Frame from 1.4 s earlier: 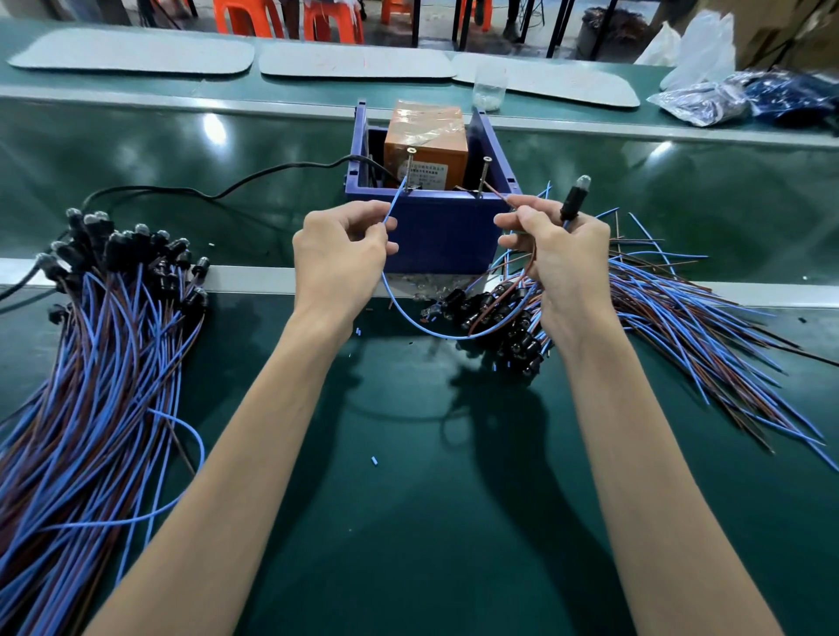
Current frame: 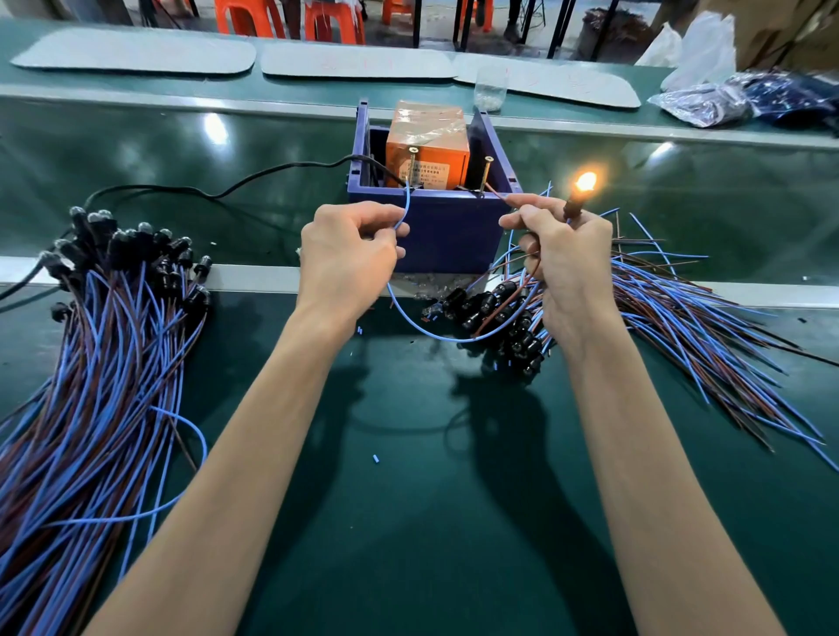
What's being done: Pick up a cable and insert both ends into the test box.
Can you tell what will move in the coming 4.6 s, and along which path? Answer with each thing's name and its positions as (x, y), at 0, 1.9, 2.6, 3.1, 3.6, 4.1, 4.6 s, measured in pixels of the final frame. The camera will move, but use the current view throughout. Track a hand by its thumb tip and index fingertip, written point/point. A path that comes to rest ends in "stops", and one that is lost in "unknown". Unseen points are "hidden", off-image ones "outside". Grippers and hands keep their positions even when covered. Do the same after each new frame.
blue and brown cable with bulb: (475, 338) (612, 167) hidden hidden hidden hidden hidden
blue and brown cable with bulb: hidden hidden hidden (252, 340) (270, 360) (462, 209) (440, 250)
left hand: (379, 229)/(405, 208) (265, 315)/(262, 278) (236, 314)/(237, 279) (313, 299)/(316, 272) (449, 243)/(451, 212) (447, 191)/(470, 264) (297, 124)/(314, 147)
right hand: (524, 214)/(507, 201) (580, 135)/(572, 134) (511, 288)/(497, 262) (483, 246)/(465, 239) (444, 227)/(429, 243) (535, 148)/(519, 167) (588, 129)/(547, 169)

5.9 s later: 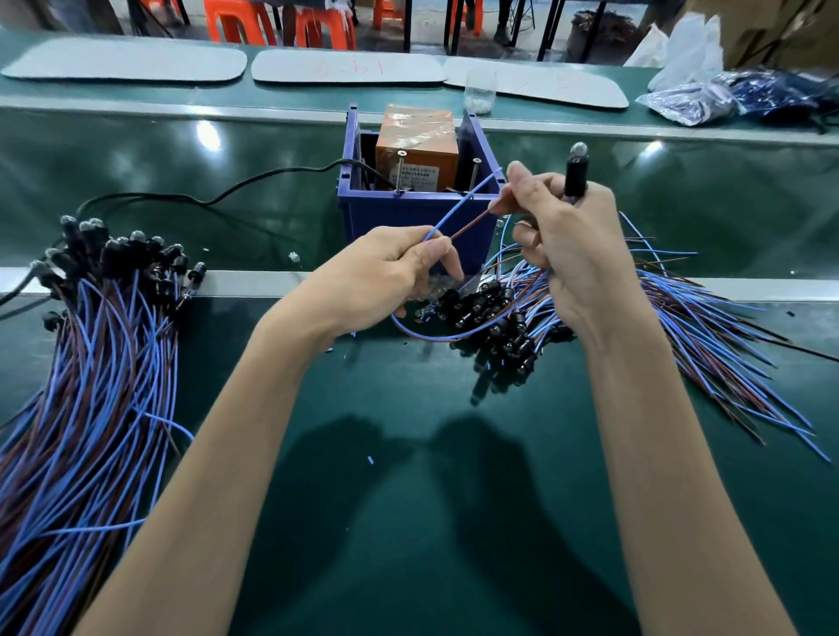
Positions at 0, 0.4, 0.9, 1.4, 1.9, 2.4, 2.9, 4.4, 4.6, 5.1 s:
blue and brown cable with bulb: (456, 336) (455, 336) (450, 329) (442, 299) (453, 320) (453, 318) (444, 337) (462, 318) stops
left hand: (442, 236)/(458, 275) (443, 249)/(450, 291) (431, 215)/(417, 274) (404, 207)/(380, 257) (387, 192)/(411, 213) (424, 199)/(448, 202) (441, 208)/(429, 209) (366, 224)/(379, 203) (366, 226)/(382, 205) (365, 227)/(388, 208)
right hand: (511, 167)/(504, 199) (508, 182)/(512, 190) (501, 191)/(504, 201) (529, 185)/(520, 195) (533, 134)/(480, 203) (502, 166)/(481, 193) (439, 199)/(443, 212) (503, 213)/(493, 200) (505, 211)/(494, 199) (505, 206)/(497, 203)

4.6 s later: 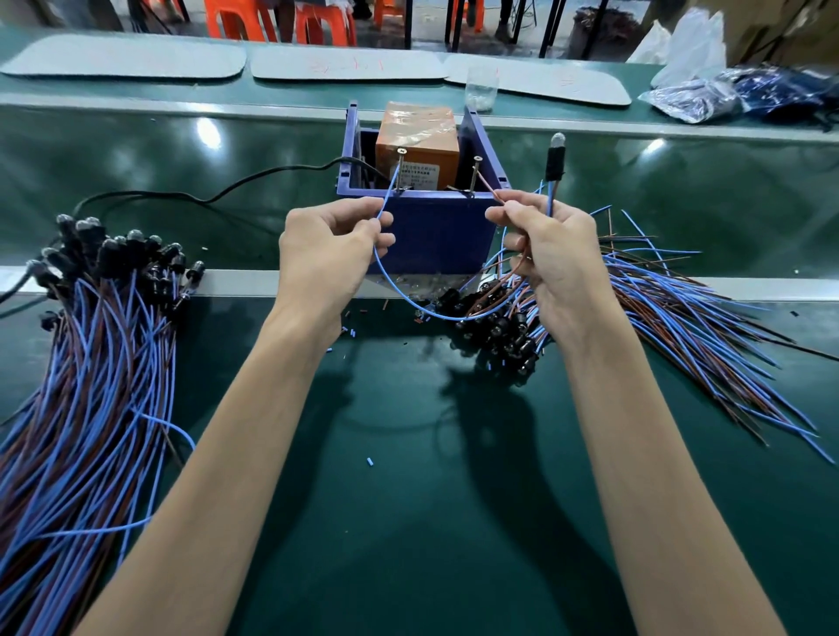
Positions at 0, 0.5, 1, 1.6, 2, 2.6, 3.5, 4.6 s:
blue and brown cable with bulb: (461, 319) (460, 316) (462, 319) (463, 317) (463, 317) (481, 313) (675, 156) hidden
left hand: (365, 225)/(381, 204) (364, 226)/(387, 207) (367, 227)/(392, 212) (367, 227)/(390, 212) (367, 227)/(390, 212) (376, 250)/(380, 240) (229, 282)/(202, 284) (256, 278)/(214, 315)
right hand: (506, 210)/(494, 197) (506, 205)/(497, 202) (511, 211)/(498, 209) (520, 210)/(509, 205) (517, 212)/(505, 207) (593, 173)/(537, 212) (665, 118)/(691, 76) (511, 273)/(508, 256)

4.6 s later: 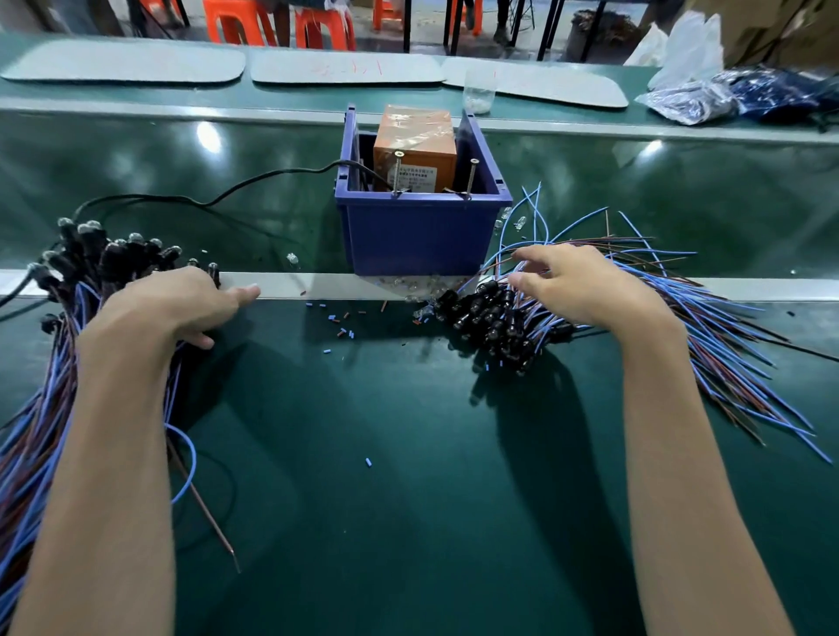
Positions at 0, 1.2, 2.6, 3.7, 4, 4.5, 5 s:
blue and brown cable with bulb: hidden (444, 205) (459, 358) (459, 367) (456, 369) (446, 352) (449, 358)
left hand: (255, 280)/(213, 317) (423, 202)/(444, 265) (440, 220)/(435, 271) (446, 246)/(434, 294) (434, 240)/(422, 288) (412, 239)/(400, 286) (426, 252)/(407, 300)
right hand: (508, 274)/(506, 257) (479, 166)/(465, 169) (508, 176)/(496, 188) (454, 242)/(463, 255) (449, 236)/(454, 252) (485, 204)/(474, 227) (451, 235)/(450, 242)

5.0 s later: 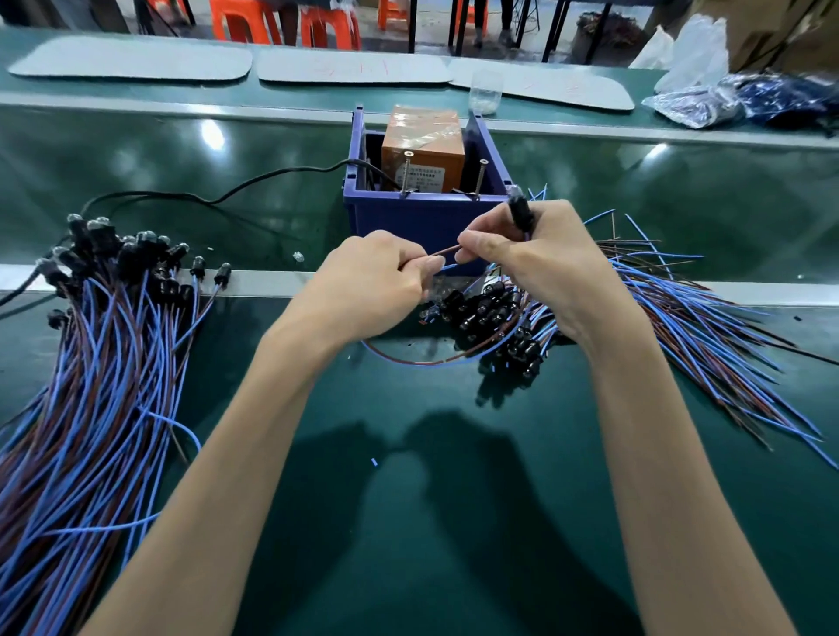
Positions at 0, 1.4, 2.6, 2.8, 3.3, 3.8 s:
blue and brown cable with bulb: (456, 358) (450, 332) (447, 314) (460, 320) (470, 315) (471, 324)
left hand: (435, 252)/(416, 300) (434, 206)/(441, 212) (379, 186)/(396, 155) (363, 210)/(377, 165) (382, 212)/(374, 188) (358, 227)/(389, 213)
right hand: (460, 235)/(459, 243) (574, 137)/(473, 204) (510, 176)/(504, 185) (523, 181)/(509, 172) (520, 208)/(515, 183) (516, 210)/(504, 195)

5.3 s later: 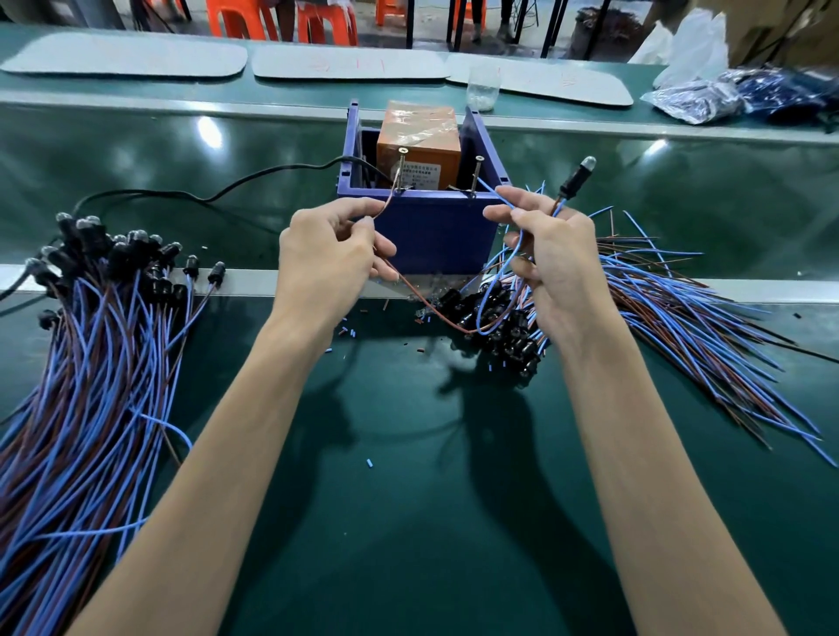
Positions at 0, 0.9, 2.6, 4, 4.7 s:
blue and brown cable with bulb: (472, 330) (476, 329) (622, 166) hidden hidden
blue and brown cable with bulb: hidden hidden hidden (243, 422) (425, 252)
left hand: (357, 220)/(387, 205) (357, 225)/(394, 208) (265, 278)/(226, 286) (479, 211)/(454, 231) (264, 181)/(288, 170)
right hand: (512, 216)/(494, 194) (520, 218)/(499, 195) (614, 169)/(601, 133) (488, 163)/(473, 185) (594, 97)/(556, 158)

